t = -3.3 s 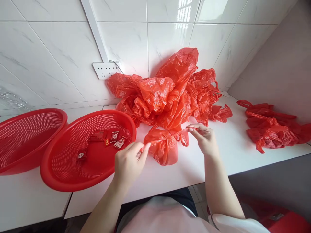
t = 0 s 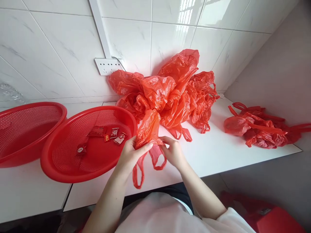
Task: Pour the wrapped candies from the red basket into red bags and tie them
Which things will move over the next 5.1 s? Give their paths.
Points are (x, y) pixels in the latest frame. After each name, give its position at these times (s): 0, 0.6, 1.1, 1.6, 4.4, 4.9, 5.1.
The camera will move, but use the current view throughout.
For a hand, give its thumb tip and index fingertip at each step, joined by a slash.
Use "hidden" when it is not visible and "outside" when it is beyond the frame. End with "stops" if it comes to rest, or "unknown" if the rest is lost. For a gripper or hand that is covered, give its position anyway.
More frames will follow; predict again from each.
red plastic basket: (89, 144) (89, 144) (89, 144) (90, 143) (53, 200) outside outside
red plastic basket: (27, 131) (27, 131) (27, 131) (27, 131) hidden (63, 112) (71, 113)
red plastic bag: (148, 135) (161, 145) (155, 149) (156, 153) (146, 141) stops
wrapped candies: (104, 136) (104, 136) (104, 136) (104, 136) hidden (142, 141) (142, 141)
left hand: (152, 142)/(150, 139) (153, 153)/(160, 150) (146, 160)/(150, 147) (145, 160)/(149, 144) unknown
right hand: (159, 144)/(156, 140) (178, 132)/(175, 131) (162, 146)/(158, 144) (140, 130)/(143, 135) (129, 141)/(128, 148) (70, 164)/(69, 171) (39, 173)/(42, 178)

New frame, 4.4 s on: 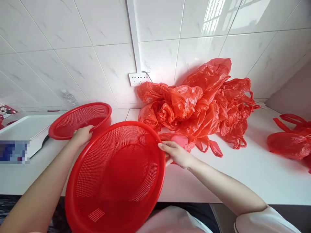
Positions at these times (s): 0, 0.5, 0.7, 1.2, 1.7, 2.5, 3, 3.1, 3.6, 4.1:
red plastic basket: (116, 178) (81, 181) (47, 169) (79, 148) stops
red plastic basket: hidden (107, 114) (112, 115) (120, 115) stops
red plastic bag: (177, 142) (177, 142) (177, 142) (177, 142) (169, 145) (179, 137) (175, 143) (174, 143) (173, 147) (177, 148)
right hand: (157, 144)/(154, 150) (108, 157)/(106, 162) (89, 160)/(88, 164) (102, 180)/(99, 180) (188, 144)/(192, 147) (190, 113)/(186, 114) (183, 120)/(182, 119) (185, 122)/(186, 121) (178, 125)/(169, 123) (202, 127)/(197, 130)

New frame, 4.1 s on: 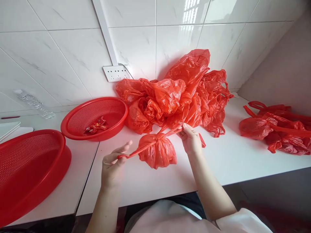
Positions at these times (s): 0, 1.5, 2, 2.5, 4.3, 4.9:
red plastic bag: (157, 150) (239, 118) (240, 108) stops
red plastic bag: hidden (219, 115) (217, 115) (236, 110) (145, 144) (164, 149)
left hand: (128, 156)/(131, 156) (152, 155)/(154, 155) (152, 155)/(154, 157) (153, 156)/(156, 158) unknown
right hand: (183, 124)/(178, 127) (249, 117)/(247, 121) (215, 114)/(225, 110) (251, 112)/(249, 117) (177, 137)/(176, 135) (173, 138)/(171, 137)

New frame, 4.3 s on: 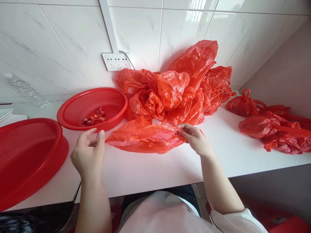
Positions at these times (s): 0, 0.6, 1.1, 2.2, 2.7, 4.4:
red plastic basket: (93, 109) (93, 109) (93, 109) (93, 109) (94, 110) (154, 94)
red plastic bag: (145, 137) (163, 143) (167, 140) (152, 148) (146, 150) (149, 143)
wrapped candies: (94, 117) (94, 117) (94, 117) (94, 117) (94, 116) (146, 145)
right hand: (178, 131)/(176, 129) (174, 132)/(171, 131) (158, 144)/(156, 145) (157, 145)/(148, 138) (134, 137)/(132, 135) (191, 129)/(194, 127)

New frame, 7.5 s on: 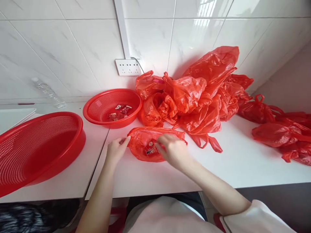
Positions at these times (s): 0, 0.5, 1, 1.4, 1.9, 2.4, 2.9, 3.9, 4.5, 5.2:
red plastic bag: (153, 144) (164, 135) (168, 141) (165, 143) (168, 140) (171, 144) (172, 141) (171, 144) stops
left hand: (130, 138)/(129, 142) (116, 118)/(118, 115) (172, 109)/(174, 118) (161, 111)/(166, 117) (156, 127)/(169, 124) (160, 135)/(163, 131) (137, 140)/(136, 143) (141, 139)/(140, 136) (139, 137)/(138, 133) (163, 147)/(167, 144)
right hand: (158, 144)/(159, 146) (203, 110)/(202, 112) (175, 104)/(166, 100) (175, 125)/(175, 124) (166, 117)/(155, 115) (179, 120)/(175, 119) (208, 116)/(202, 122) (189, 131)/(188, 133) (197, 135)/(198, 127) (171, 149)/(164, 140)

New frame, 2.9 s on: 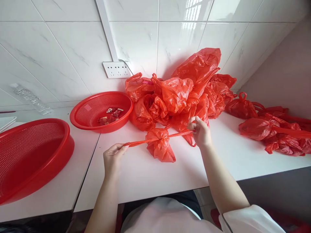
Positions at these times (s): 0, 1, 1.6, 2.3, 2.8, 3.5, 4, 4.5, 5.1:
red plastic bag: (160, 144) (160, 147) (159, 147) (160, 146) (234, 132) (255, 102) stops
red plastic bag: (194, 115) (194, 115) (194, 115) (194, 115) (194, 115) (202, 124) (206, 136) (242, 130) (242, 130)
left hand: (127, 145)/(127, 147) (131, 144)/(131, 141) (129, 141)/(129, 138) (155, 150)/(159, 147) (149, 146)/(151, 147) (149, 148)/(151, 151) (153, 152)/(157, 149) stops
right hand: (196, 116)/(191, 123) (179, 132)/(178, 134) (187, 136)/(188, 128) (163, 151)/(155, 143) (239, 126)/(238, 121) (204, 123)/(207, 124) (232, 122)/(229, 127) (190, 116)/(192, 115) unknown

